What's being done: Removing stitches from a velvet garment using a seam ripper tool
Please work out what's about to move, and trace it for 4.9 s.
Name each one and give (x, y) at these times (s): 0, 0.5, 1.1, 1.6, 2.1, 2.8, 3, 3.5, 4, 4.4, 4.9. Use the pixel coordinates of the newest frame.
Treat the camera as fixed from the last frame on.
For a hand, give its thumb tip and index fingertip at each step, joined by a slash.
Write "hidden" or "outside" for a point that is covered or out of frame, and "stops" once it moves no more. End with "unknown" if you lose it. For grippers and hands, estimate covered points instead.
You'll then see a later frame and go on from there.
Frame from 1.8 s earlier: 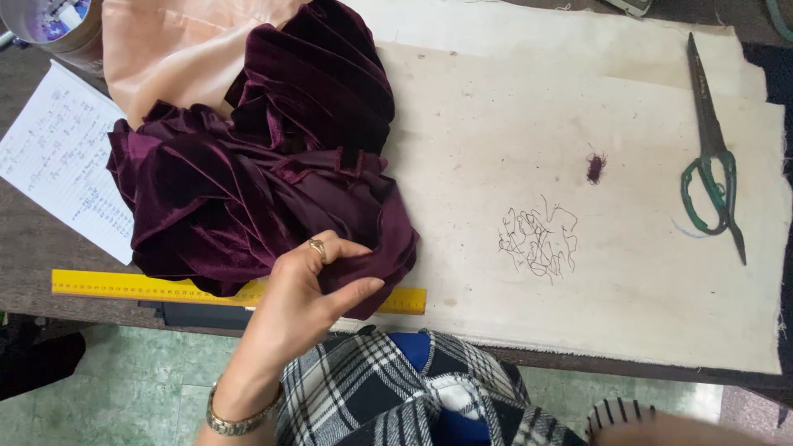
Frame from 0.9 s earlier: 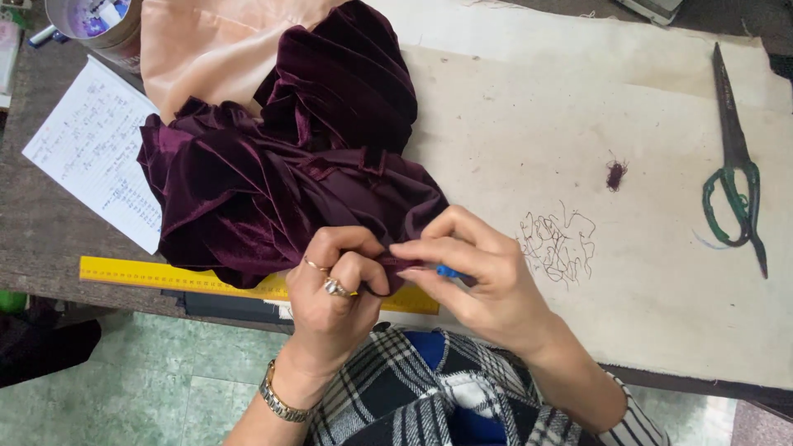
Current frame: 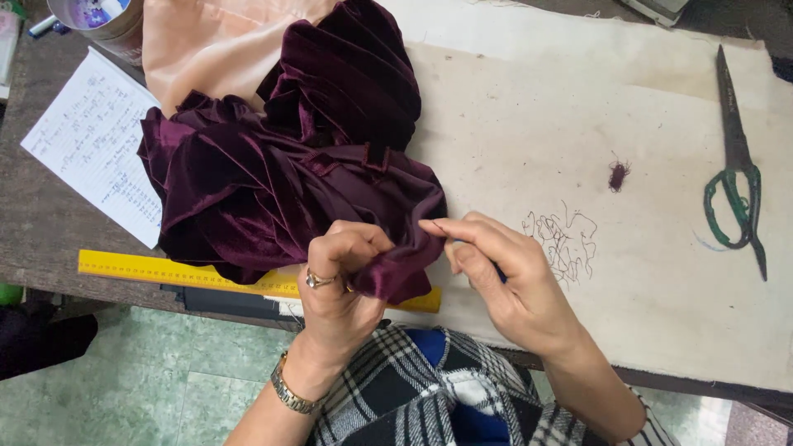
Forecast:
blue-handled seam ripper: (488, 261) (449, 289) (450, 263) (459, 269) (544, 234) (550, 239) (440, 255) (508, 246) (509, 274) (473, 284) (485, 282)
left hand: (393, 252)/(363, 259) (391, 256)/(367, 263) (405, 259)/(378, 271) (406, 256)/(377, 275) (363, 237)/(343, 253) (356, 248)/(360, 230) (362, 257)/(371, 235) (397, 265)/(395, 275) (396, 249)/(364, 288) stops
right hand: (454, 251)/(426, 225) (417, 282)/(402, 241) (401, 283)/(398, 236) (428, 265)/(426, 257) (531, 228)/(533, 225) (511, 232)/(523, 237) (413, 256)/(410, 229) (467, 243)/(477, 255) (471, 258)/(450, 232) (442, 281)/(427, 250) (447, 271)/(427, 247)

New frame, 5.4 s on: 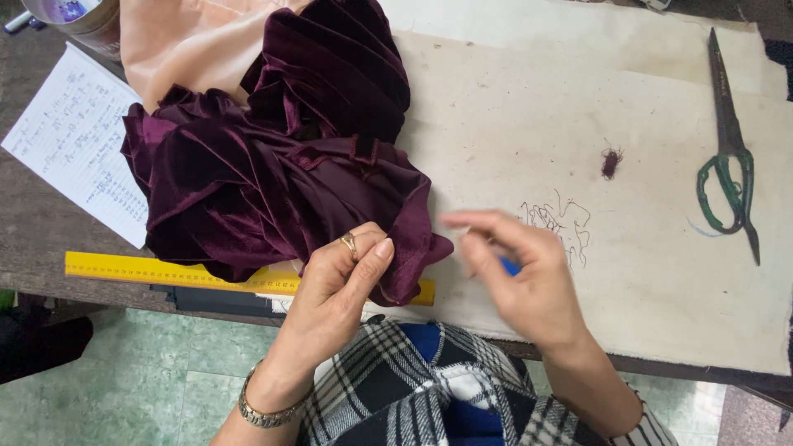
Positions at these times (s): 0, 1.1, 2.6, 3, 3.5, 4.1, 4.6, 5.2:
blue-handled seam ripper: (506, 264) (481, 216) (461, 258) (450, 249) (431, 245) (483, 240) (477, 257) (454, 266)
left hand: (389, 242)/(359, 283) (370, 252)/(374, 263) (361, 232)/(348, 254) (380, 235)/(360, 268) (390, 237)/(370, 253) (366, 238)/(343, 216) (379, 229)/(379, 253) (366, 229)/(377, 264)
right hand: (461, 243)/(441, 224) (478, 219)/(473, 216) (430, 258)/(421, 246) (408, 247)/(392, 226) (389, 251)/(388, 248) (444, 236)/(428, 222) (452, 243)/(435, 237) (420, 252)/(394, 220)

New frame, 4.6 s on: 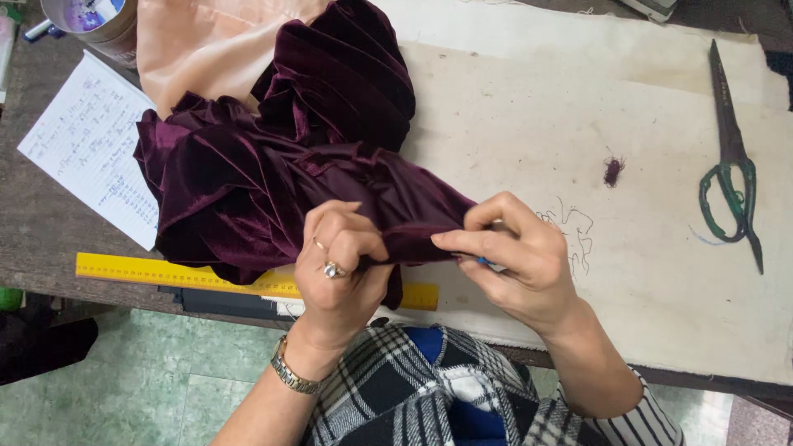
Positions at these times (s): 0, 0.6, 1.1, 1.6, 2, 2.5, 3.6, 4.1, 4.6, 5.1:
blue-handled seam ripper: (480, 260) (457, 268) (459, 271) (493, 225) (470, 234) (462, 248) (536, 234) (542, 298) (586, 231) (449, 245)
left hand: (383, 232)/(384, 256) (371, 231)/(382, 266) (382, 248)/(394, 267) (380, 244)/(392, 269) (385, 247)/(391, 269) (396, 232)/(390, 265) (382, 232)/(391, 222) (383, 248)/(396, 235) (383, 248)/(392, 228) (389, 249)/(391, 263)
right hand: (455, 246)/(438, 240) (423, 254)/(399, 222) (426, 265)/(411, 232) (460, 222)/(446, 211) (422, 250)/(415, 238) (427, 234)/(423, 236) (529, 226)/(526, 223) (532, 285)/(524, 266) (559, 224)/(559, 221) (420, 248)/(404, 221)

